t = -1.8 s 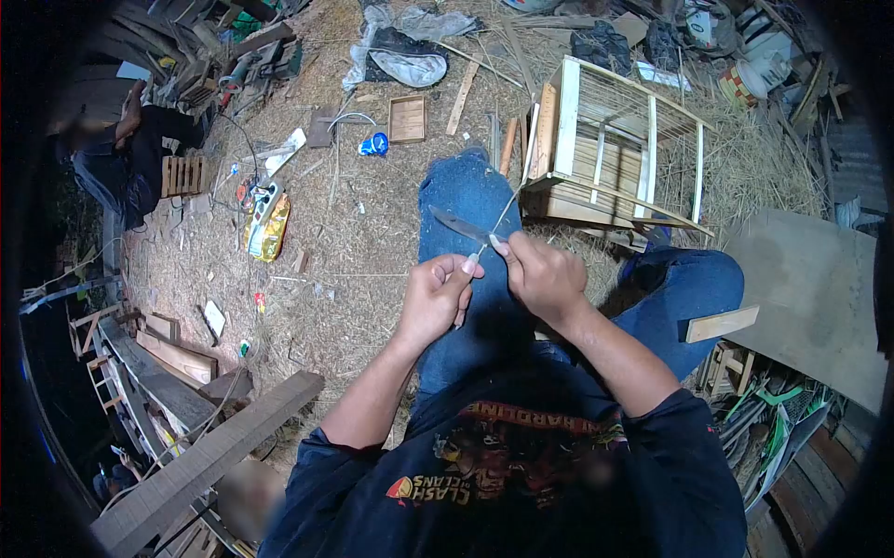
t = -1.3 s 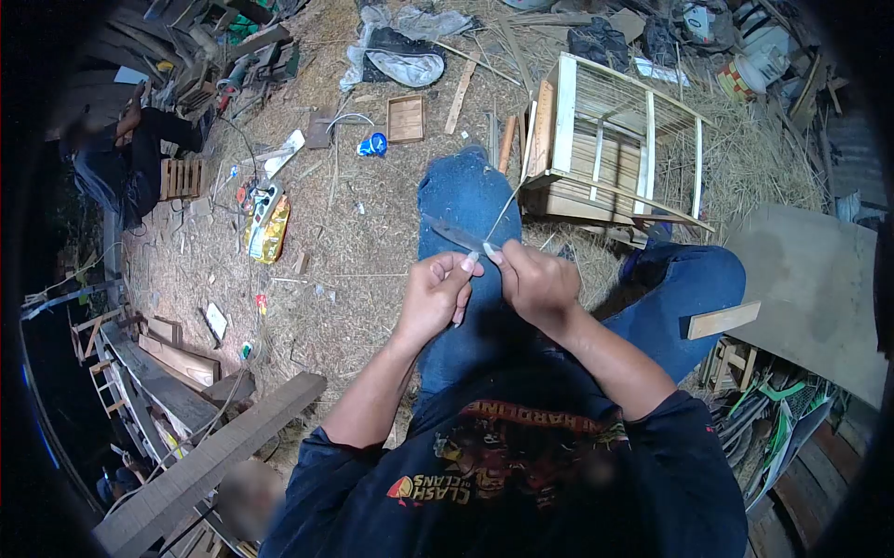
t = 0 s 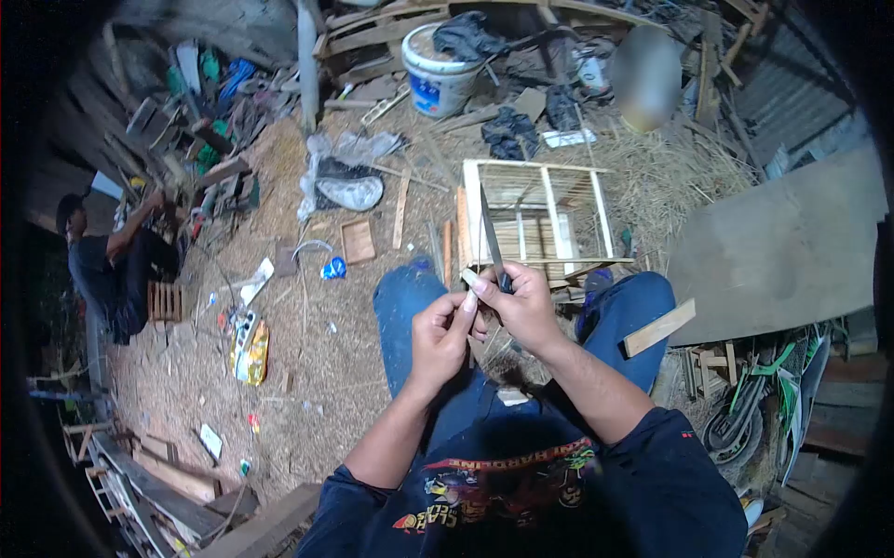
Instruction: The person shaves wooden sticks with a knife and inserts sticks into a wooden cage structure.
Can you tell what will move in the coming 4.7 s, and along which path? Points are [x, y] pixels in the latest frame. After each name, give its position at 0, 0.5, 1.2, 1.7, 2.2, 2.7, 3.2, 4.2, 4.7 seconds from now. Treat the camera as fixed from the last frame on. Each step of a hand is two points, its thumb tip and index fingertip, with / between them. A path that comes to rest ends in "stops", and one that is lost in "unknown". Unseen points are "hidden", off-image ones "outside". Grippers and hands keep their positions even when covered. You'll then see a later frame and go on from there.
knife with dark handle: [493, 244] [599, 249] [675, 281] [675, 309] [569, 262] [571, 271] [589, 287] [528, 321] [487, 321]
thin wooden stick: [468, 310] [508, 261] [614, 227] [623, 297] [556, 336] [556, 299] [598, 291] [622, 218] [619, 228]
left hand: [472, 301]/[482, 301] [497, 206]/[508, 209] [624, 156]/[614, 169] [630, 212]/[625, 214] [555, 287]/[559, 293] [552, 284]/[552, 292] [583, 308]/[566, 311] [528, 327]/[524, 324] [477, 315]/[478, 317]
right hand: [476, 279]/[477, 287] [556, 261]/[558, 275] [618, 301]/[617, 309] [631, 296]/[629, 305] [554, 309]/[561, 280] [586, 308]/[590, 274] [620, 286]/[628, 284] [641, 224]/[638, 217] [639, 233]/[637, 227]

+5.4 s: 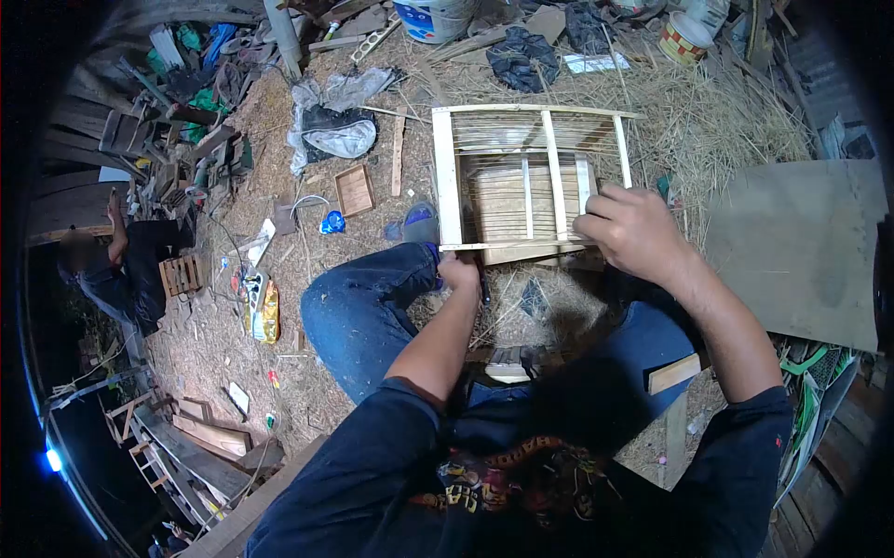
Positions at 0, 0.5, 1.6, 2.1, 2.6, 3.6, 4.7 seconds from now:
thin wooden stick: [576, 233] [595, 199] [597, 174] [590, 160] stops
left hand: [463, 251]/[465, 251] [463, 237]/[454, 243] [551, 211]/[530, 212] [572, 174]/[546, 181] [562, 176]/[540, 188] stops
right hand: [601, 232]/[597, 230] [627, 211]/[615, 202] [632, 176]/[628, 170] [636, 183]/[627, 179] [630, 180]/[623, 176] stops

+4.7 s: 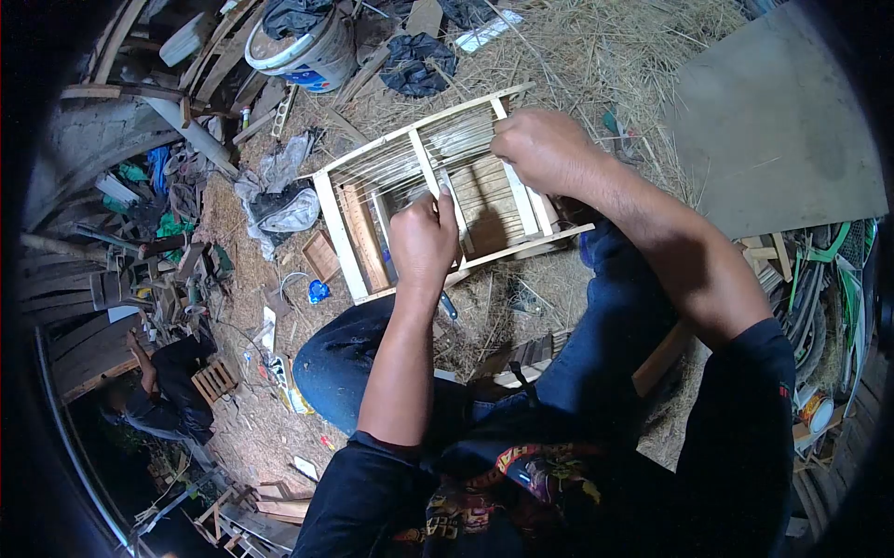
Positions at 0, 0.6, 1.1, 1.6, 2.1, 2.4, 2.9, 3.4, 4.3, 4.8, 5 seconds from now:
thin wooden stick: [467, 163] [468, 165] [469, 164] [468, 162] [466, 163] [469, 159] [449, 172] [323, 354] [334, 435] [345, 444] [350, 450]
left hand: [445, 189]/[440, 211] [446, 189]/[440, 210] [447, 187]/[440, 208] [447, 190]/[440, 210] [448, 187]/[439, 209] [449, 189]/[439, 209] [427, 205]/[417, 202] [312, 345]/[316, 336] [311, 417]/[314, 405] [326, 421]/[336, 415] [331, 419]/[345, 418]
right hand: [520, 151]/[511, 152] [522, 156]/[515, 156] [520, 156]/[516, 157] [517, 145]/[513, 148] [511, 146]/[508, 147] [521, 145]/[519, 145] [487, 144]/[486, 137] [326, 368]/[334, 349] [428, 313]/[427, 295] [437, 314]/[438, 300] [440, 335]/[446, 327]

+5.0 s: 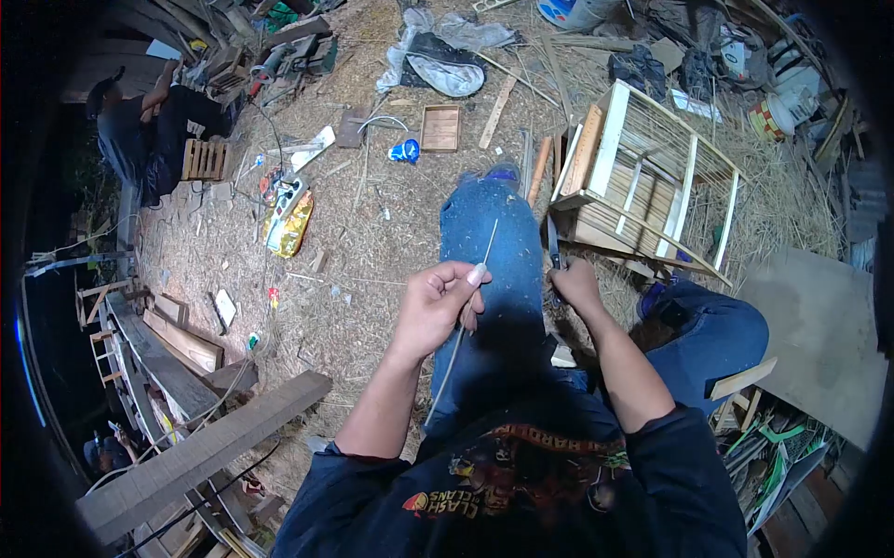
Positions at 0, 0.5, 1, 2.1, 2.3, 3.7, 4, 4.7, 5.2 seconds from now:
knife with dark handle: [555, 254] [566, 258] [500, 257] [500, 242] [486, 263] [491, 248] [510, 221] [508, 221] [500, 228]
thin wooden stick: [462, 324] [468, 319] [465, 313] [472, 312] stops
right hand: [556, 274]/[562, 272] [569, 277]/[575, 260] [541, 278]/[522, 257] [544, 271]/[520, 246] [542, 274]/[518, 253] [536, 266]/[518, 249] [547, 257]/[530, 237] [537, 224]/[548, 233] [529, 230]/[542, 248]

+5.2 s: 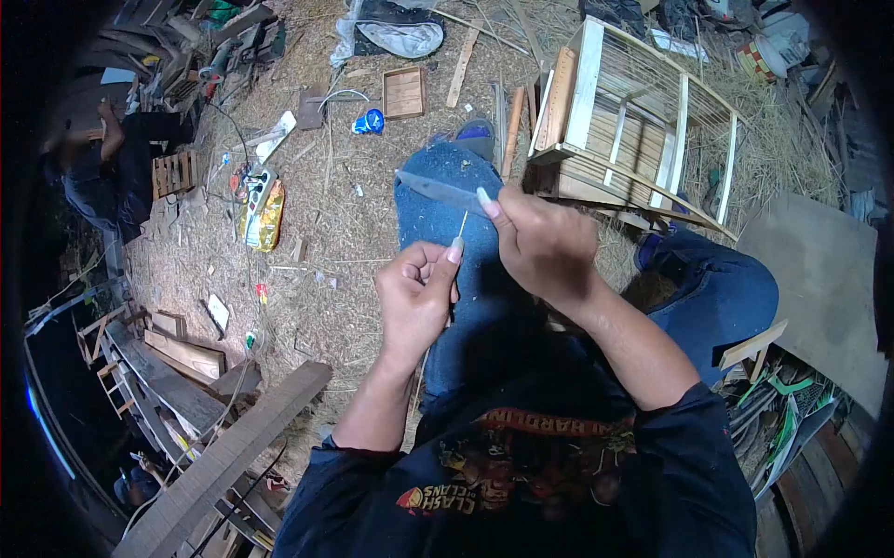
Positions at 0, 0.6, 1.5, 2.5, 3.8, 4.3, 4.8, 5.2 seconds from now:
knife with dark handle: [464, 199] [455, 203] [460, 209] [455, 227] [480, 198] [468, 209] stops
right hand: [495, 201]/[513, 219] [493, 210]/[510, 223] [501, 214]/[517, 226] [492, 226]/[509, 238] [509, 232]/[510, 212] [508, 234]/[499, 211] [504, 239]/[494, 219] [500, 237]/[494, 215]

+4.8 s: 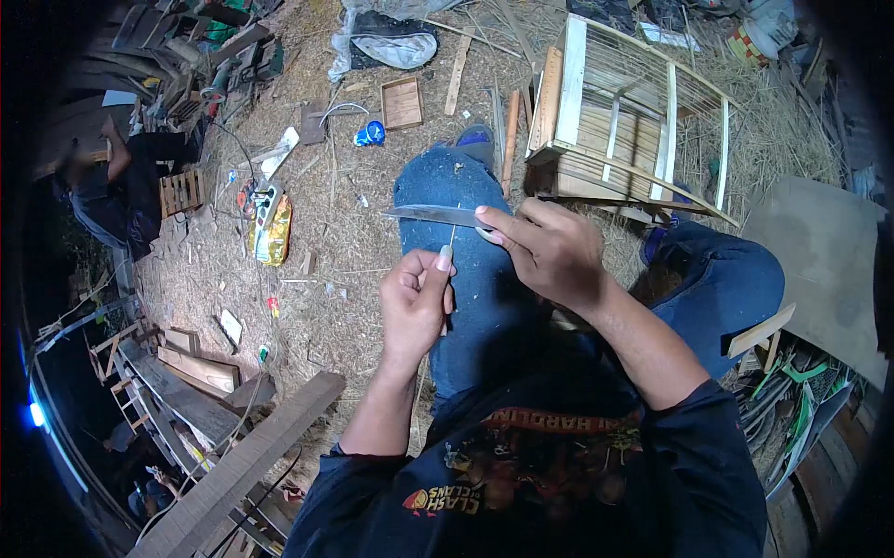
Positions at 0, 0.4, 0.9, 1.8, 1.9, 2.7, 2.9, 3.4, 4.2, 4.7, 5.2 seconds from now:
knife with dark handle: [458, 216] [463, 212] [461, 226] [461, 223] [461, 224] [475, 213] [471, 223] [467, 227] [463, 230] [465, 223] [466, 242]
left hand: [445, 254]/[450, 274] [446, 259]/[452, 278] [449, 261]/[452, 278] [440, 262]/[448, 282] [438, 262]/[447, 281] [437, 268]/[450, 288] [439, 261]/[452, 281] [452, 256]/[454, 285] [459, 259]/[449, 290] [459, 261]/[456, 294] [460, 261]/[461, 285]
right hand: [500, 236]/[489, 218] [496, 234]/[489, 213] [502, 244]/[490, 227] [497, 244]/[486, 222] [496, 245]/[484, 221] [515, 240]/[496, 217] [506, 245]/[489, 224] [493, 241]/[499, 222] [487, 241]/[516, 234] [488, 234]/[514, 225] [493, 251]/[518, 244]

